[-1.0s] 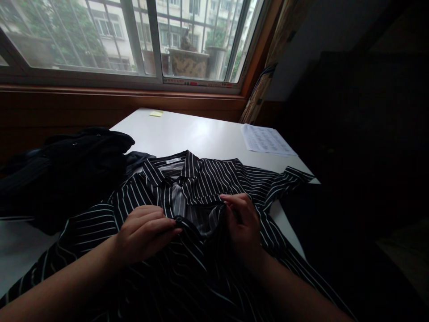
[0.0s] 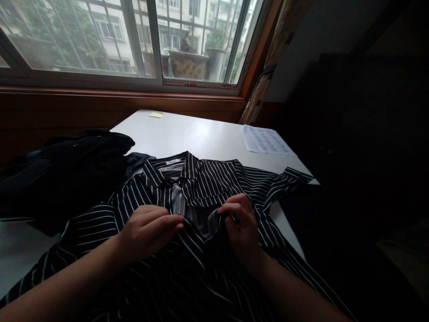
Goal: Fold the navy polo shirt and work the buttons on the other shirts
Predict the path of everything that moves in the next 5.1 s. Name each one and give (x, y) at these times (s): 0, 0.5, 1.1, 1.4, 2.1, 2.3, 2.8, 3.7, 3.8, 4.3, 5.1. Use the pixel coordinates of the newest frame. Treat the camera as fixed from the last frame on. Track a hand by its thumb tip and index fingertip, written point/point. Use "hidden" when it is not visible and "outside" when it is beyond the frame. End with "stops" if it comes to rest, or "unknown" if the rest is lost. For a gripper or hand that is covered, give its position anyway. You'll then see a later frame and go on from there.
black shirt with white stripes: (194, 247) (195, 246) (194, 247) (194, 246) (194, 245) (194, 245) (194, 246) (195, 246) (198, 248) (202, 252) (197, 252)
left hand: (180, 225)/(183, 221) (182, 219)/(188, 213) (184, 223)/(188, 220) (183, 221)/(186, 222) (182, 217)/(182, 216) (183, 217)/(182, 217) (182, 216)/(178, 217) (185, 225)/(191, 223) (191, 238)/(199, 231) (196, 250)/(205, 248) (191, 250)/(198, 251)
right hand: (228, 213)/(220, 214) (227, 215)/(221, 215) (229, 213)/(224, 213) (228, 211)/(223, 209) (225, 210)/(221, 205) (225, 209)/(221, 205) (224, 206)/(221, 200) (218, 204)/(218, 196) (216, 205)/(217, 201) (211, 210)/(211, 212) (200, 244)/(208, 247)

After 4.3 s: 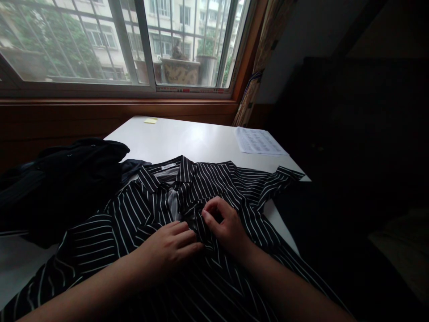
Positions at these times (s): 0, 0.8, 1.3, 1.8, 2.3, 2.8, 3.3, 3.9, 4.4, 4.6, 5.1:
left hand: (193, 253)/(202, 250) (188, 253)/(195, 253) (186, 253)/(194, 253) (186, 253)/(194, 254) (186, 254)/(191, 256) (187, 251)/(195, 254) (194, 248)/(197, 235) (191, 240)/(196, 242) (190, 238)/(193, 243) (189, 239)/(191, 243) (187, 239)/(187, 243)
right hand: (206, 212)/(206, 215) (196, 246)/(204, 248) (201, 242)/(204, 248) (205, 237)/(209, 240) (205, 236)/(210, 240) (205, 235)/(210, 240) (204, 236)/(207, 240) (202, 238)/(204, 241) (200, 242)/(204, 246) (199, 244)/(204, 247) (203, 239)/(191, 220)

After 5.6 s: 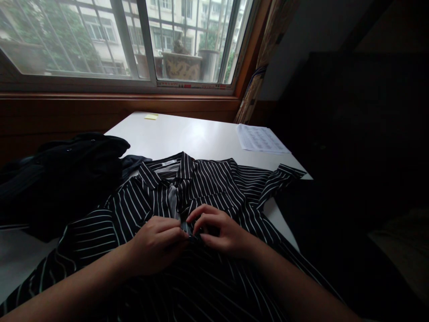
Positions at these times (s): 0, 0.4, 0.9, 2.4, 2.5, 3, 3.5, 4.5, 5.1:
left hand: (185, 238)/(185, 243) (184, 237)/(186, 242) (185, 239)/(187, 243) (183, 240)/(186, 243) (184, 239)/(187, 242) (180, 228)/(181, 229) (171, 223)/(172, 225) stops
right hand: (201, 239)/(196, 238) (200, 236)/(197, 237) (201, 231)/(198, 231) (215, 203)/(211, 205) (217, 201)/(212, 203) (213, 193)/(209, 195) (227, 191)/(226, 192) (259, 233)/(259, 238) (211, 236)/(213, 240)

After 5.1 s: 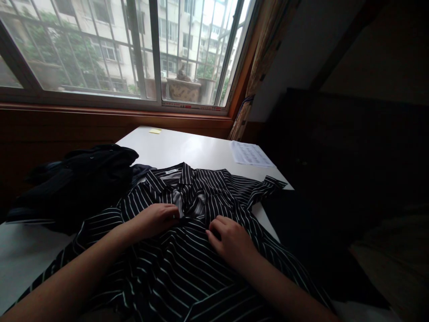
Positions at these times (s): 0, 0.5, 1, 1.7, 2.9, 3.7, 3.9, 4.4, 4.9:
black shirt with white stripes: (190, 239) (192, 236) (200, 243) stops
left hand: (178, 220)/(179, 221) (177, 219)/(178, 220) (198, 236)/(201, 226) (198, 238)/(200, 242) (197, 242)/(199, 245) (198, 243)/(199, 245) (198, 244)/(200, 244) (199, 243)/(203, 239) (194, 238)/(199, 231)
right hand: (209, 230)/(211, 234) (211, 228)/(211, 233) (209, 229)/(211, 235) (210, 231)/(213, 238) (211, 234)/(215, 240) (210, 238)/(216, 243) (209, 241)/(215, 245) (212, 242)/(216, 245) (211, 244)/(216, 248)

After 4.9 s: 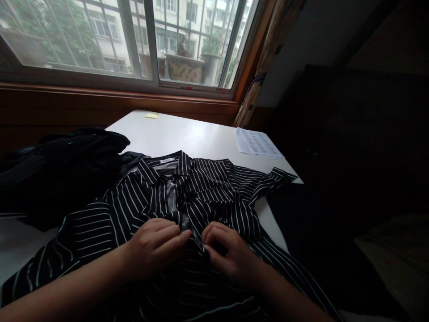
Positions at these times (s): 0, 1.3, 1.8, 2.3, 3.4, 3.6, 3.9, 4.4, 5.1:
black shirt with white stripes: (194, 251) (196, 248) (194, 245) (193, 245) (194, 249) (202, 254) stops
left hand: (184, 244)/(191, 235) (179, 239)/(190, 232) (174, 229)/(183, 226) (173, 228)/(182, 225) (166, 232)/(180, 232) (190, 251)/(201, 238) (194, 255)/(202, 250) (187, 259)/(200, 255) (189, 264)/(199, 258)
right hand: (206, 250)/(212, 255) (245, 207)/(246, 215) (242, 200)/(241, 202) (210, 257)/(219, 259) (216, 245)/(219, 253) (213, 249)/(217, 256) (211, 251)/(213, 257) (212, 252)/(214, 260) (213, 255)/(217, 262)

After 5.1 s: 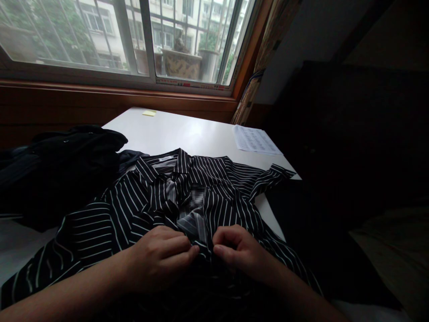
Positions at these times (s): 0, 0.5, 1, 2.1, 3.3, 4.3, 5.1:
black shirt with white stripes: (202, 252) (202, 252) (203, 253) (195, 248) (200, 239) (187, 236) (185, 241)
left hand: (189, 260)/(199, 254) (189, 261)/(200, 259) (195, 261)/(192, 272) (174, 240)/(181, 238) (188, 249)/(211, 222) (158, 255)/(159, 259) (176, 234)/(174, 238)
right hand: (213, 251)/(217, 257) (214, 255)/(219, 261) (214, 258)/(220, 264) (244, 204)/(247, 216) (242, 313)/(243, 302) (257, 191)/(255, 190) (234, 208)/(224, 201)

